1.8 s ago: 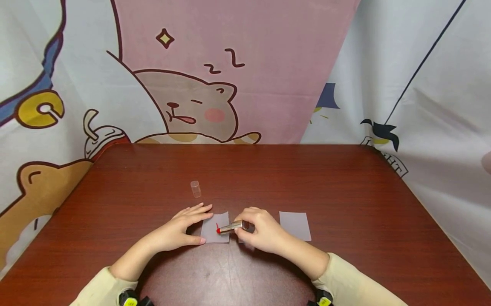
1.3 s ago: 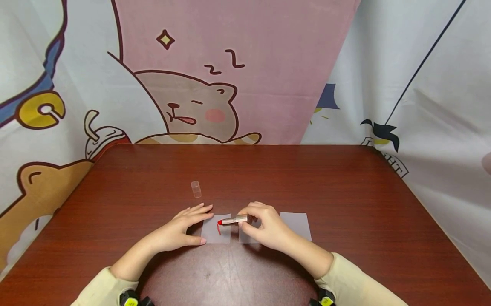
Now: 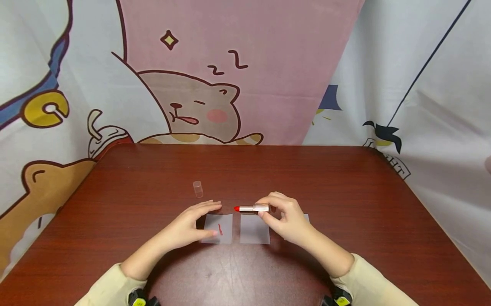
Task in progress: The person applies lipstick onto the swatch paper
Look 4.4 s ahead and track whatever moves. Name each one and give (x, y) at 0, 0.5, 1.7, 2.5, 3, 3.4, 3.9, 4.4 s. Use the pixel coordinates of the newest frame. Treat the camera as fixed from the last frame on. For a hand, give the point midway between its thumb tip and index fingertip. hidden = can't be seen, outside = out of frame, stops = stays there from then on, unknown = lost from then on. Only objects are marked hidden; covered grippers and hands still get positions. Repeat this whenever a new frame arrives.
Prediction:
red lipstick in gold tube: (252, 208) (264, 209) (272, 217) (267, 220) (266, 220) (265, 221) (266, 222) (269, 226)
left hand: (224, 221) (237, 222) unknown
right hand: (262, 211) (274, 212) (280, 219) (276, 222) (274, 223) (273, 224) (274, 225) (278, 229)

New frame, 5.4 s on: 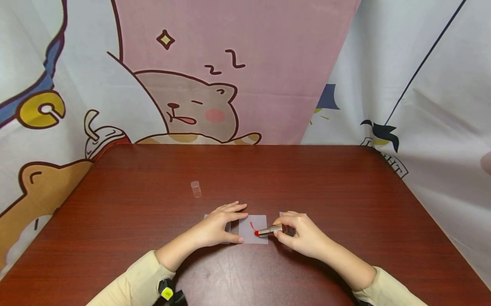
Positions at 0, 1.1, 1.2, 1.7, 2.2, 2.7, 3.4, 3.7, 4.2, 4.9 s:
red lipstick in gold tube: (271, 229) (274, 219) (274, 219) (278, 217) (290, 215) (303, 214) (314, 216) (314, 217) (312, 218) (308, 221)
right hand: (280, 233) (283, 223) (283, 223) (288, 221) (300, 218) (314, 217) (324, 218) (325, 219) (321, 220) (317, 223)

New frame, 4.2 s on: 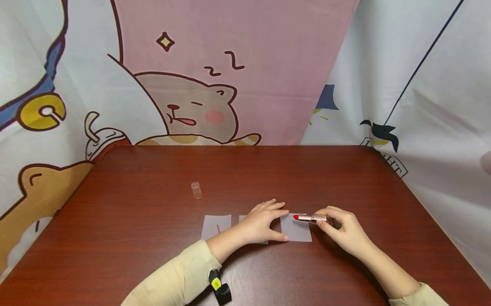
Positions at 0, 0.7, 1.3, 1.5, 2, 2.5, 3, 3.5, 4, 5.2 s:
red lipstick in gold tube: (311, 218) (308, 221) (308, 221) (308, 222) (309, 224) (309, 228) (309, 229) (310, 226) (312, 220) (311, 199)
right hand: (321, 220) (317, 223) (316, 224) (316, 224) (319, 226) (319, 230) (320, 231) (321, 228) (324, 222) (322, 205)

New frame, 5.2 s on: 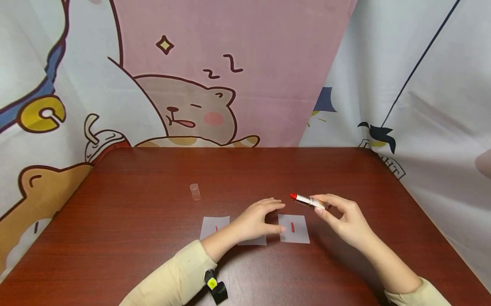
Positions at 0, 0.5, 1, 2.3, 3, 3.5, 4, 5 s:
red lipstick in gold tube: (308, 201) (302, 193) (294, 185) (271, 179) (268, 184) stops
left hand: (291, 218) (284, 198) (278, 186) (271, 175) (273, 182) stops
right hand: (320, 206) (313, 197) (305, 189) (279, 186) (275, 190) (276, 192) stops

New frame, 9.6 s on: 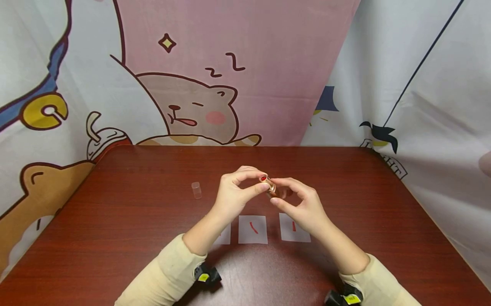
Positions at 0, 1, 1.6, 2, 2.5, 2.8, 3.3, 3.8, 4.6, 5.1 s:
left hand: (273, 182) (273, 182) (272, 181) (273, 182) (272, 181) (264, 176) (239, 165) (220, 163) (205, 173) (203, 183)

